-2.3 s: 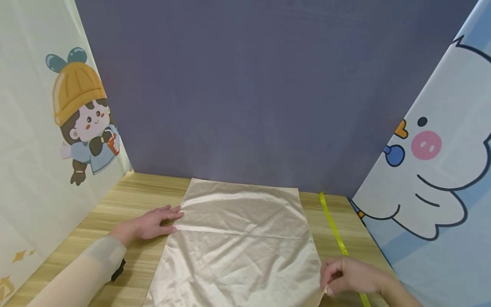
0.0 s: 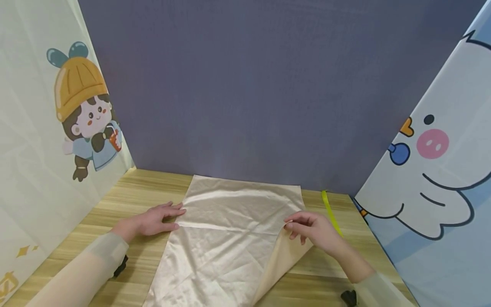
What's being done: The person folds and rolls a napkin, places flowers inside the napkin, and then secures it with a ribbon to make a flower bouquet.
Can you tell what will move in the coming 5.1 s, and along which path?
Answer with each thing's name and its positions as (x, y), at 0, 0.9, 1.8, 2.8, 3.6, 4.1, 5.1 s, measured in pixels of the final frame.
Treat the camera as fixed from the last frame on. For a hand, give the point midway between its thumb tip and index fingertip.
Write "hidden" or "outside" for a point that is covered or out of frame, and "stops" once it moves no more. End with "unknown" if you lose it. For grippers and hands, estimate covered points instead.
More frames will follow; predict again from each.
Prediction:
peach satin napkin: (240, 234) (231, 232) (223, 227) (215, 223) (212, 221) stops
right hand: (289, 226) (256, 198) (226, 184) (212, 167) (205, 162) (205, 170) (217, 203)

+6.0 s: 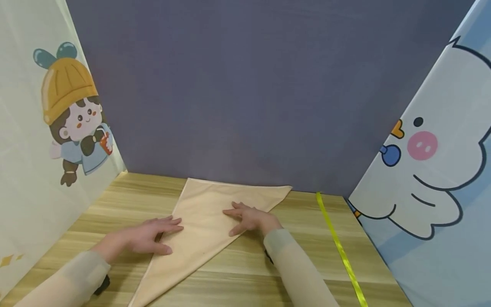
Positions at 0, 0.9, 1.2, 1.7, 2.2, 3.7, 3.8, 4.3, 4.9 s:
left hand: (178, 240) (177, 252) (177, 253) stops

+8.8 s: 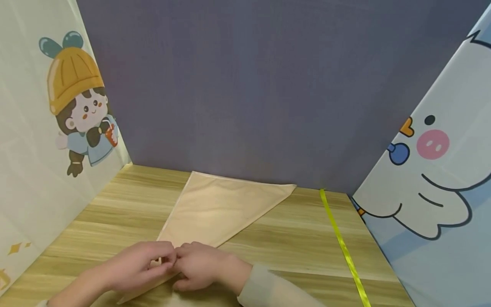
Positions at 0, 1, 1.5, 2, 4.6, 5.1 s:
left hand: (169, 269) (140, 294) unknown
right hand: (172, 284) (166, 292) (162, 289) (147, 290) (155, 292) (155, 295)

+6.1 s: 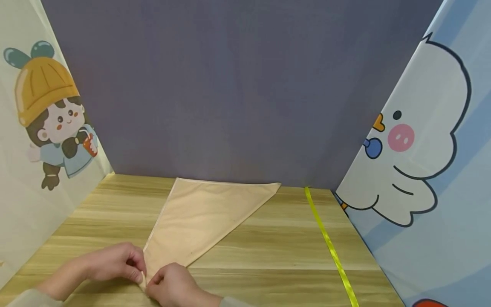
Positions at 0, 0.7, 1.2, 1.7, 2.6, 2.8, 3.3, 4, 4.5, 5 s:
left hand: (140, 282) (145, 277) (142, 281) (146, 285) (147, 278) (148, 277) (141, 281) (147, 277) stops
right hand: (148, 298) (148, 295) (145, 301) (151, 300) (156, 295) (157, 296) (156, 295) (152, 298) (157, 291) (156, 290)

